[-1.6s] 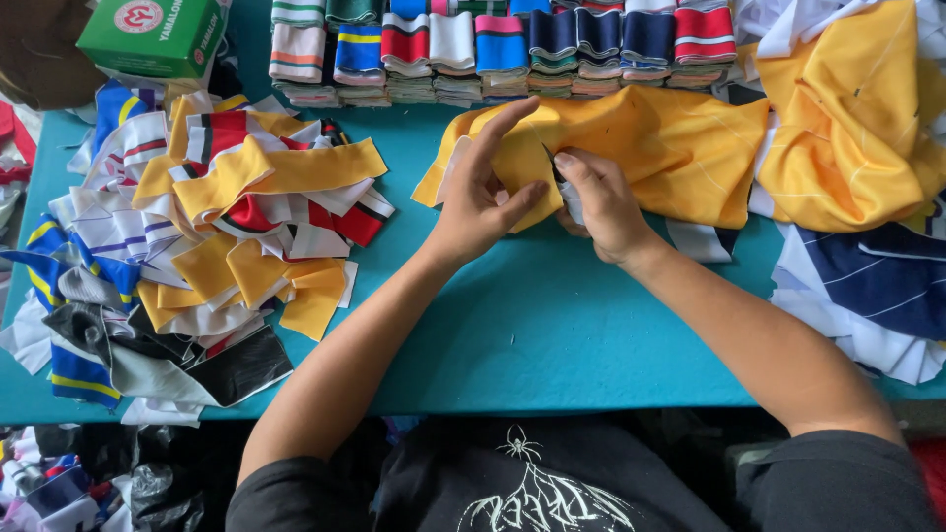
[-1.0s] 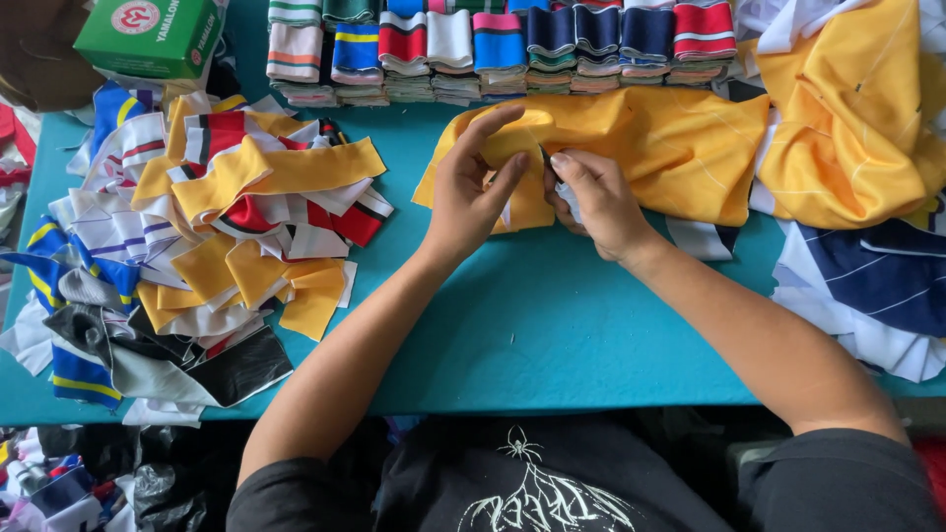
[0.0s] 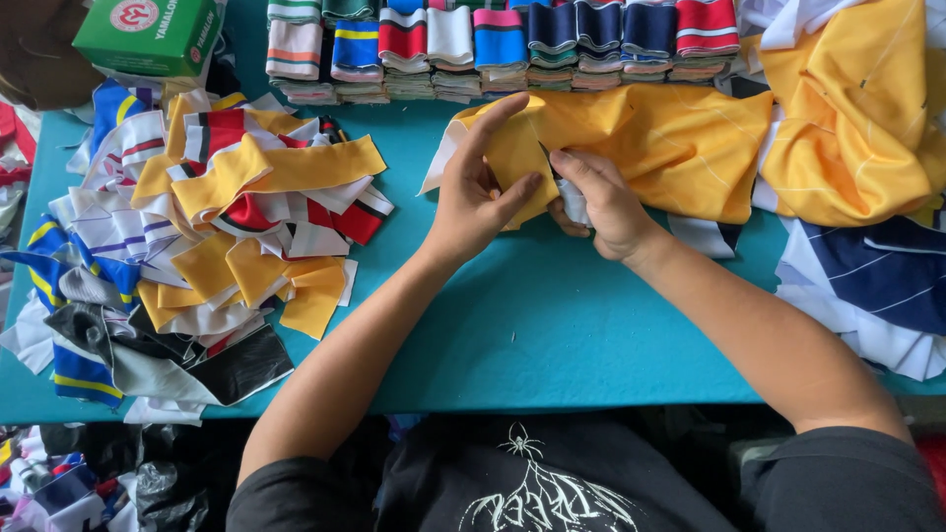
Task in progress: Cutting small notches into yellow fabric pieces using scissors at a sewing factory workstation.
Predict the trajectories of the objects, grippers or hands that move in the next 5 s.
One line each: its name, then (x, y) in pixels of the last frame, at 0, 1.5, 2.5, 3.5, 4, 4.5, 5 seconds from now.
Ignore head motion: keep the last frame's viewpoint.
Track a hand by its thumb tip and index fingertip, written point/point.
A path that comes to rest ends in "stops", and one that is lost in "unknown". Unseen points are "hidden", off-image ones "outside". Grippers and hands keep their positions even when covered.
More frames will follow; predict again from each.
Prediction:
small thread snips with white-wrapped handle: (569, 194) (574, 190) hidden (707, 97) (594, 168) (568, 189) (568, 191)
yellow fabric piece with white back: (650, 148) (653, 146) (653, 142) (629, 139) (659, 134) (654, 142) (659, 143)
left hand: (543, 174)/(523, 102) (556, 192)/(534, 108) (501, 145)/(502, 101) (491, 129)/(496, 94) (506, 138)/(489, 81) (535, 171)/(527, 98) (537, 176)/(531, 100)
right hand: (555, 154)/(553, 185) (561, 148)/(558, 172) (542, 170)/(549, 178) (689, 99)/(686, 92) (592, 123)/(563, 150) (560, 149)/(557, 196) (555, 152)/(567, 192)

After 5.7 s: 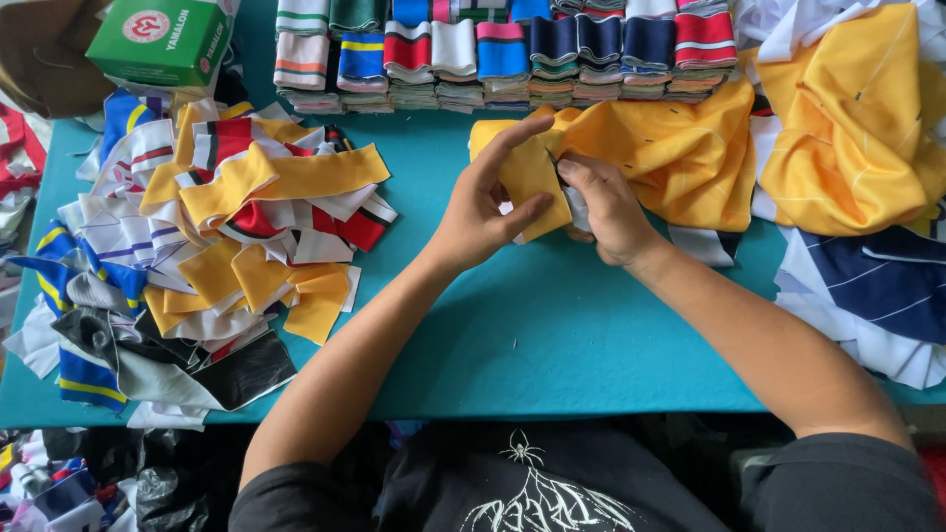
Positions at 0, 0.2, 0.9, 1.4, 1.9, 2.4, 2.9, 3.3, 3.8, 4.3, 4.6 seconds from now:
narrow yellow fabric strip: hidden hidden hidden hidden hidden (520, 200) (523, 179) (521, 174) (524, 176) (526, 176) (530, 187)
left hand: (552, 196)/(546, 112) (547, 186)/(540, 110) (546, 191)/(529, 108) (549, 194)/(529, 104) (559, 204)/(542, 109) (513, 158)/(509, 106) (538, 183)/(523, 104) (541, 181)/(520, 104) (549, 188)/(527, 103) (548, 186)/(530, 109) (528, 166)/(517, 108)
right hand: (562, 159)/(568, 197) (562, 157)/(570, 198) (558, 160)/(551, 184) (562, 159)/(550, 179) (562, 161)/(556, 184) (555, 167)/(537, 186) (558, 164)/(544, 199) (557, 162)/(549, 196) (561, 163)/(544, 183) stops

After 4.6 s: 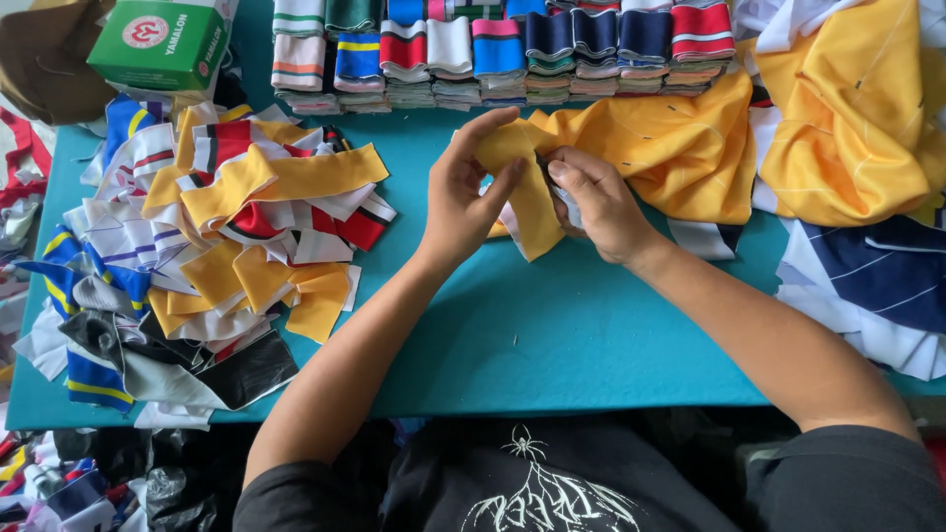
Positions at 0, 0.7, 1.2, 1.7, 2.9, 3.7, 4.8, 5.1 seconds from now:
narrow yellow fabric strip: (526, 185) (523, 171) (527, 174) (533, 178) (522, 165) (527, 168) (540, 181) (546, 187)
left hand: (524, 163)/(512, 105) (542, 182)/(519, 105) (551, 195)/(530, 109) (557, 204)/(539, 114) (544, 185)/(513, 108) (553, 194)/(525, 113) (565, 208)/(539, 123) (571, 214)/(542, 122)
right hand: (554, 162)/(541, 187) (559, 162)/(545, 192) (562, 159)/(559, 191) (560, 149)/(568, 189) (560, 160)/(560, 198) (564, 162)/(557, 193) (570, 153)/(553, 179) (569, 146)/(557, 179)

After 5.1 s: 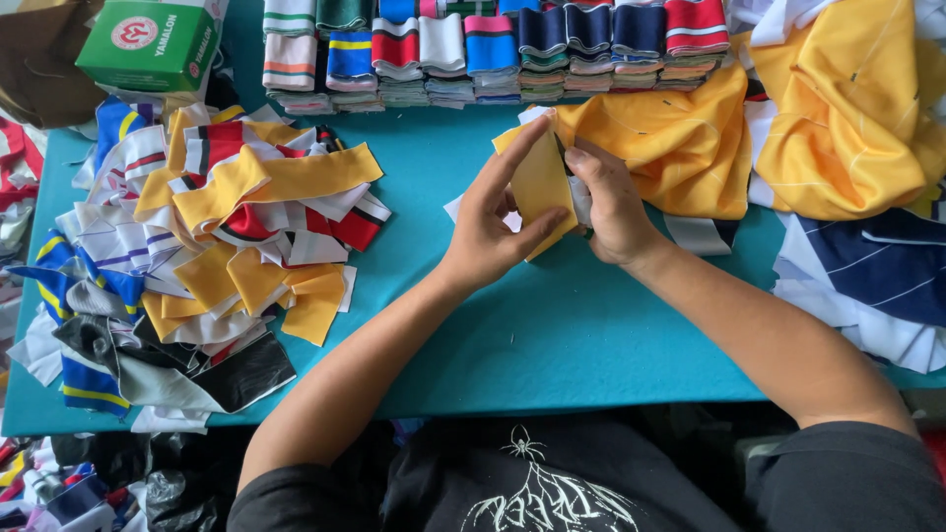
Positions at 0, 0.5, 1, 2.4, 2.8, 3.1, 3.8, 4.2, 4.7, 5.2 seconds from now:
small thread snips with white-wrapped handle: (578, 191) (581, 187) (582, 185) (582, 173) (564, 177) (622, 130) (700, 91) (639, 120) (621, 122) (594, 145)
yellow fabric piece with white back: (665, 145) (665, 144) (668, 145) (674, 145) (587, 149) (587, 149) (587, 149) (587, 149) (587, 149) (582, 175)
narrow yellow fabric strip: (541, 183) (545, 185) (547, 186) (547, 187) (525, 195) (556, 186) (461, 118) (416, 113) (377, 186) (240, 209)
left hand: (567, 211)/(535, 118) (571, 217)/(541, 121) (572, 219)/(545, 123) (566, 216)/(544, 124) (521, 166)/(458, 91) (570, 237)/(552, 142) (413, 109)/(446, 104) (421, 110)/(386, 44) (383, 113)/(359, 145) (525, 211)/(500, 201)
right hand: (564, 141)/(552, 176) (574, 141)/(564, 177) (574, 131)/(559, 163) (579, 132)/(562, 168) (529, 191)/(540, 184) (586, 123)/(595, 124) (680, 72)/(683, 81) (620, 99)/(625, 104) (600, 110)/(607, 106) (569, 150)/(574, 146)

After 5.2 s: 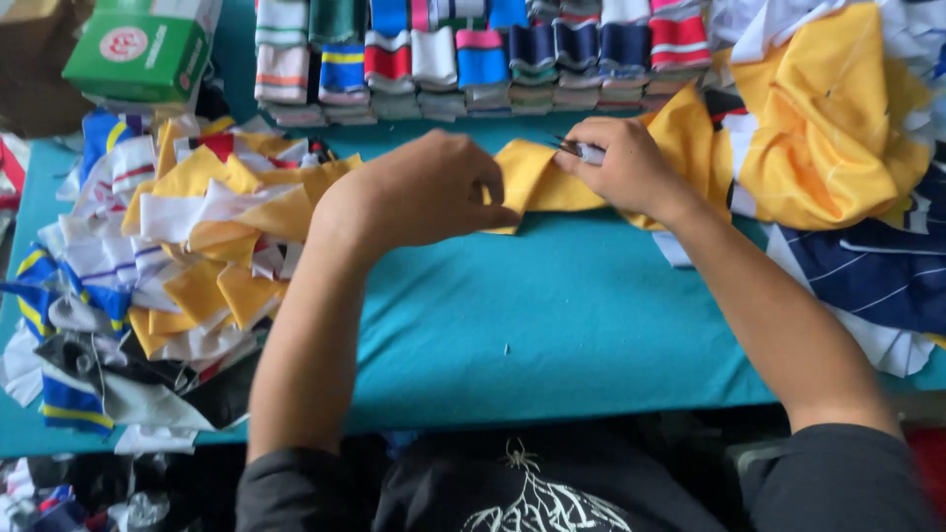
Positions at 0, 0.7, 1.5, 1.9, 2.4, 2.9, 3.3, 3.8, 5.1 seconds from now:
small thread snips with white-wrapped handle: (585, 151) (637, 92) (657, 93) (669, 94) (651, 56) (728, 56) (796, 55) (823, 66) (744, 58)
yellow fabric piece with white back: (576, 180) (576, 165) (604, 124) (559, 209) (498, 135) (507, 109) (537, 106) (528, 202) (538, 68)
left hand: (520, 217)/(495, 207) (559, 68)/(502, 109) (537, 141)/(493, 134) (607, 104)/(565, 125) outside/(377, 28) outside/(399, 3) (421, 3)/outside (440, 155)/(474, 153) unknown
right hand: (561, 156)/(566, 152) (581, 135)/(587, 71) unknown

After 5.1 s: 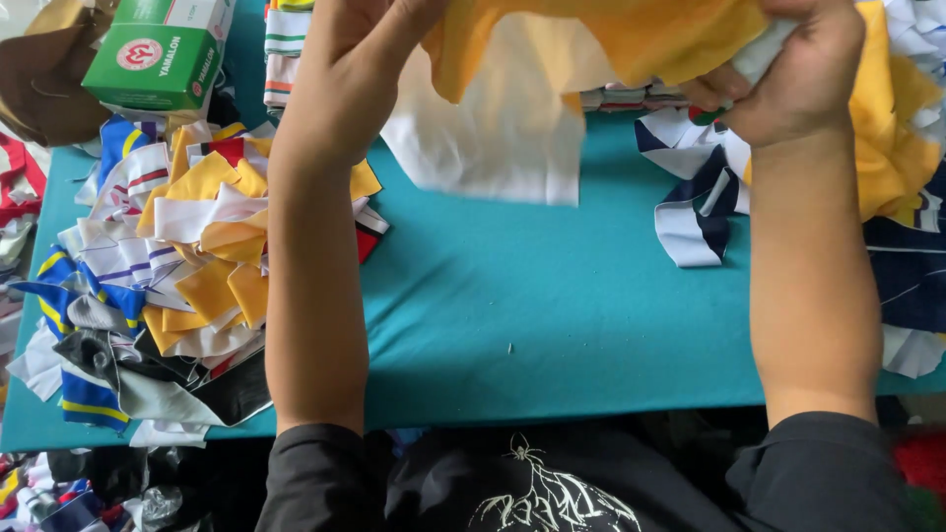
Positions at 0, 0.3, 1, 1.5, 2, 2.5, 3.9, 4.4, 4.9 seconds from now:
small thread snips with white-wrapped handle: (754, 56) (777, 42) (626, 162) (641, 134) (657, 105) (566, 187) (556, 204) (566, 203) (564, 205)
yellow fabric piece with white back: (547, 66) (586, 79) (505, 171) (535, 156) (517, 143) stops
right hand: (762, 8)/(736, 35) outside/(755, 33) (595, 192)/(623, 181) (644, 109)/(666, 119) (634, 110)/(659, 96) (549, 196)/(543, 196) (552, 175)/(538, 208) (561, 173)/(549, 205) (559, 175)/(547, 206)

